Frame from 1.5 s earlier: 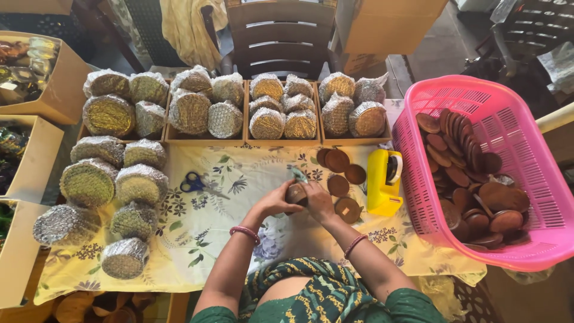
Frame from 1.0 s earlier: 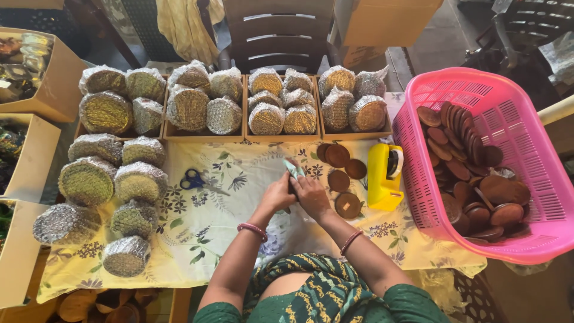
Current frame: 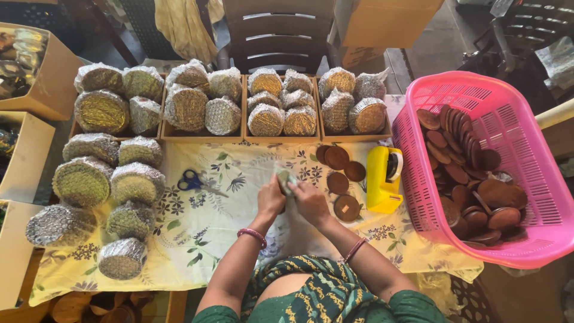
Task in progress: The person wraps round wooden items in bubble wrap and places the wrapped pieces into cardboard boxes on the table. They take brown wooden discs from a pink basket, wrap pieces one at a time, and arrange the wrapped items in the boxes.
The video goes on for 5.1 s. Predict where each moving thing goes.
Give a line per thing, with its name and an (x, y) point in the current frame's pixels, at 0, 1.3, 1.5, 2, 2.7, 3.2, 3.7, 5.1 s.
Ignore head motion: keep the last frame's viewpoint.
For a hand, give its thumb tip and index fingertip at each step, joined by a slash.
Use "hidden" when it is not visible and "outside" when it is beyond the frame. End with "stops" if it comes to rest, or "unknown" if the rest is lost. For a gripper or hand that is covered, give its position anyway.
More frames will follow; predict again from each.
pale green patterned wiping cloth: (286, 179) (310, 205) (304, 176) (290, 187) (293, 187) (290, 192) (304, 197) (290, 186)
right hand: (296, 196)/(290, 183) (314, 198)/(307, 190) (302, 189)/(296, 182) (295, 184)/(290, 176) (292, 195)/(292, 186) (294, 189)/(289, 182) (306, 193)/(300, 189) (291, 194)/(295, 182)

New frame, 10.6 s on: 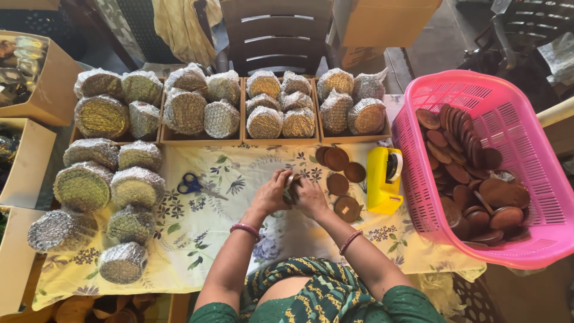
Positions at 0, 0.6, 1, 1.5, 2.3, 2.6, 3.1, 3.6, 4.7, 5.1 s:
pale green patterned wiping cloth: (291, 186) (298, 196) (289, 184) (289, 184) (293, 203) (290, 199) (292, 202) (292, 201) (290, 192) (294, 196)
left hand: (291, 208)/(290, 171) (289, 203)/(292, 173) (285, 204)/(289, 171) stops
right hand: (292, 194)/(291, 185) (298, 185)/(292, 187) (290, 197)/(285, 190) (292, 194)/(290, 183) (293, 195)/(290, 201) (297, 186)/(291, 183) (292, 201)/(291, 198) (293, 195)/(294, 188) (294, 203)/(287, 190) (295, 201)/(293, 189)

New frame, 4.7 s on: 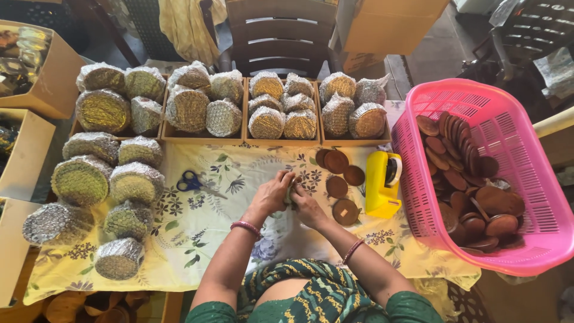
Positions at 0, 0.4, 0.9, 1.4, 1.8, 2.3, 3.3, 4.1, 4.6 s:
pale green patterned wiping cloth: (291, 193) (294, 196) (299, 208) (293, 204) (291, 198) (296, 210) (291, 197) (297, 190) (304, 178)
right hand: (294, 203)/(287, 190) (295, 202)/(293, 190) (303, 204)/(298, 199) (294, 208)/(286, 192) (294, 201)/(292, 187) (298, 205)/(295, 201) (295, 202)/(290, 198) (290, 204)/(293, 196) (307, 192)/(302, 180)

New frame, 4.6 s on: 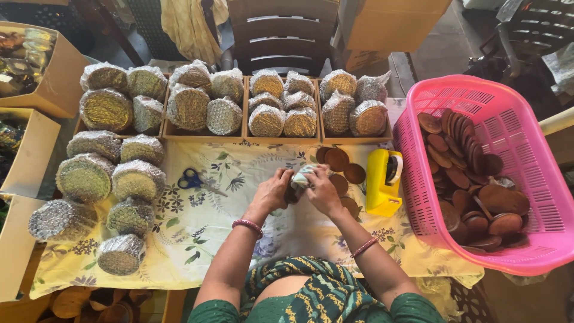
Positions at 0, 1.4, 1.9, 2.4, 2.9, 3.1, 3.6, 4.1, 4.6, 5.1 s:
pale green patterned wiping cloth: (303, 177) (292, 171) (305, 178) (291, 193) (296, 197) (307, 198) (291, 193) (298, 189) (299, 192) (294, 189)
right hand: (306, 190)/(301, 179) (298, 187)/(292, 177) (298, 184)/(306, 176) (292, 200)/(286, 186) (297, 198)/(293, 196) (306, 196)/(298, 195) (293, 196)/(291, 187) (296, 198)/(299, 195) (289, 199)/(288, 187) (296, 198)/(294, 191)

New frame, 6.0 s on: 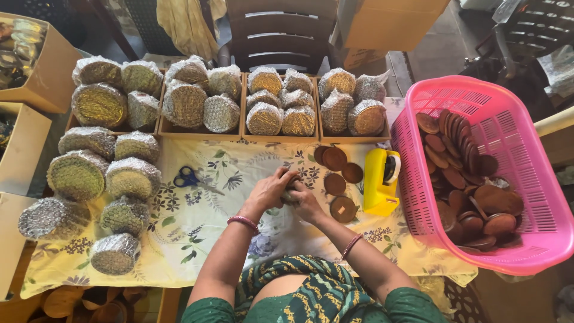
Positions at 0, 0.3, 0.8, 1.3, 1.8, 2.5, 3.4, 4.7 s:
left hand: (278, 205)/(296, 173) (280, 206)/(295, 171) (279, 205)/(298, 174) (279, 204)/(297, 171) (281, 203)/(296, 170) (283, 205)/(298, 171) (281, 203)/(298, 172) (289, 200)/(294, 171)
right hand: (289, 199)/(282, 192) (292, 197)/(290, 186) (290, 194)/(287, 196) (289, 194)/(286, 190) (295, 195)/(293, 182) (298, 195)/(296, 189) (297, 199)/(287, 193) (296, 193)/(292, 184)

